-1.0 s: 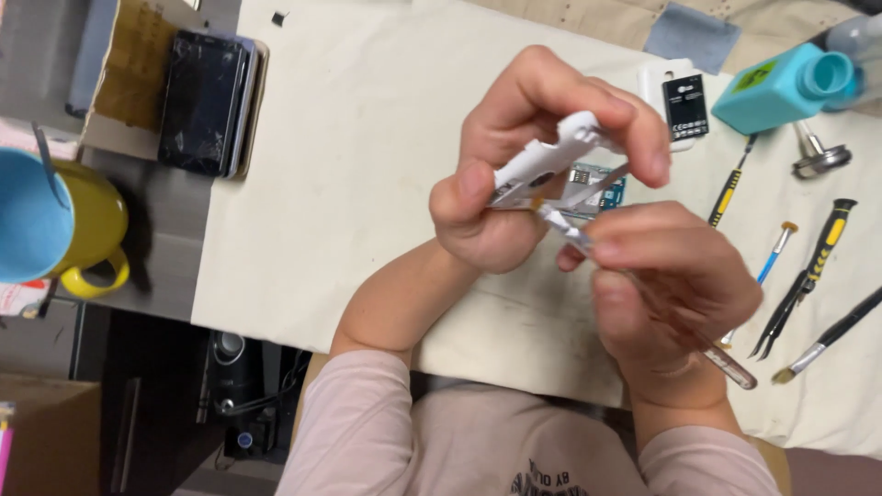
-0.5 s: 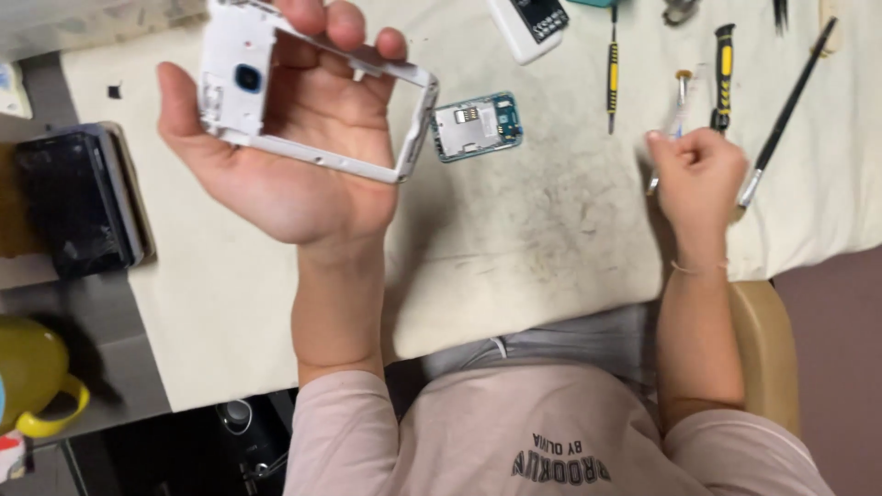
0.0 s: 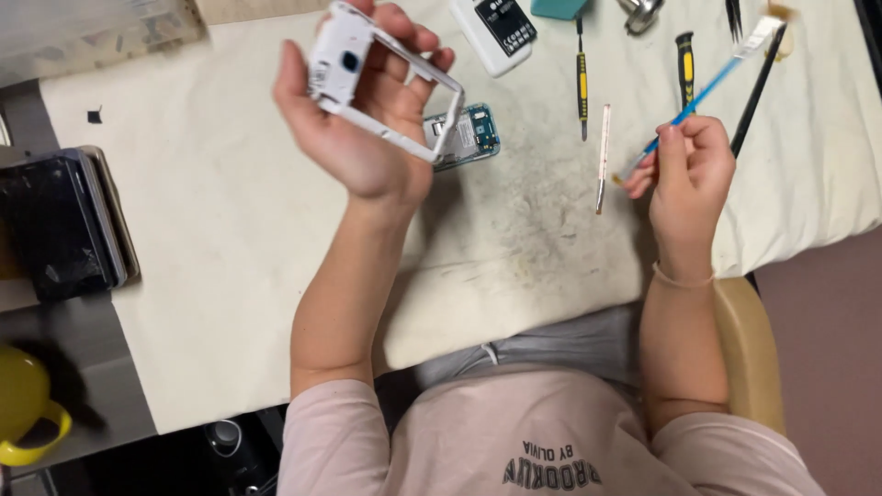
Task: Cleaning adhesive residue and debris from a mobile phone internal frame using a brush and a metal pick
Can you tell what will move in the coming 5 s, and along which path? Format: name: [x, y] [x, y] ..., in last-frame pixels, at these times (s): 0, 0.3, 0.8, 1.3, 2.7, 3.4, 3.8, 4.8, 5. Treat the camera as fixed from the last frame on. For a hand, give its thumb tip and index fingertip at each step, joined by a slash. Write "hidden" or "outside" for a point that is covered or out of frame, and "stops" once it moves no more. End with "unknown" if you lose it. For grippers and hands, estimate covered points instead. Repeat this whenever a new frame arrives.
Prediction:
white phone internal frame: [386, 85] [391, 98] [352, 94] [426, 99] [437, 101] [426, 94] [434, 89] [449, 123] [450, 125]
blue double-ended brush: [696, 102] [571, 167] [570, 162] [622, 95] hidden hidden outside [607, 172] [605, 169]
left hand: [290, 49]/[369, 15] [321, 74]/[375, 32] [301, 61]/[339, 23] [386, 62]/[458, 10] [401, 52]/outside [370, 50]/outside [360, 37]/[439, 4] [396, 97]/[469, 47] [392, 93]/[471, 49]
right hand: [670, 127]/[673, 138] [526, 154]/[544, 145] [435, 164]/[427, 159] [541, 53]/[523, 71] unknown

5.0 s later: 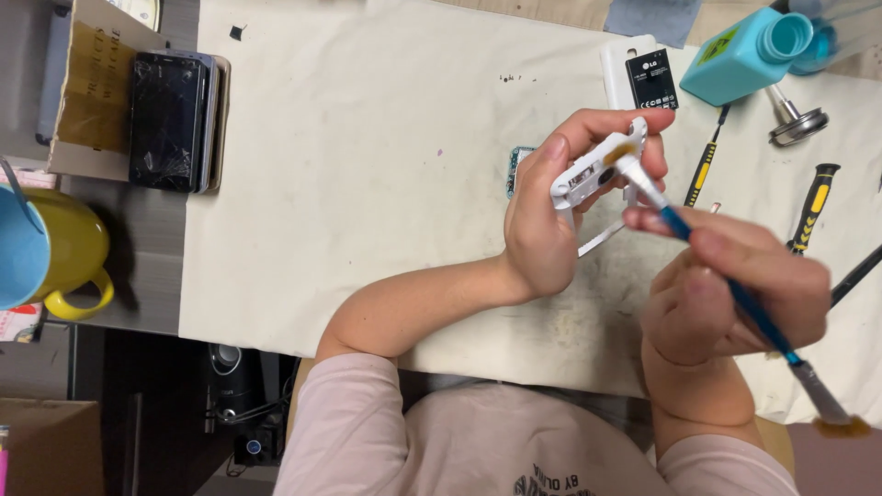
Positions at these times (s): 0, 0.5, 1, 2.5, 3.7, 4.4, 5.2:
white phone internal frame: [601, 186] [593, 181] [609, 185] [576, 134] [559, 137] [602, 166] [577, 121]
blue double-ended brush: [730, 287] [708, 297] [690, 299] [710, 334] [783, 279] [811, 222] [731, 248]
left hand: [562, 135]/[657, 121] [552, 115]/[654, 115] [580, 125]/[657, 126] [512, 53]/[615, 72] [467, 49]/[606, 70] [554, 56]/[671, 110] [539, 38]/[625, 65]
right hand: [705, 280]/[700, 244] [699, 262]/[682, 245] [673, 279]/[661, 259] [649, 270]/[632, 270] [730, 232]/[715, 228] [809, 218]/[778, 188] [814, 305]/[844, 340]

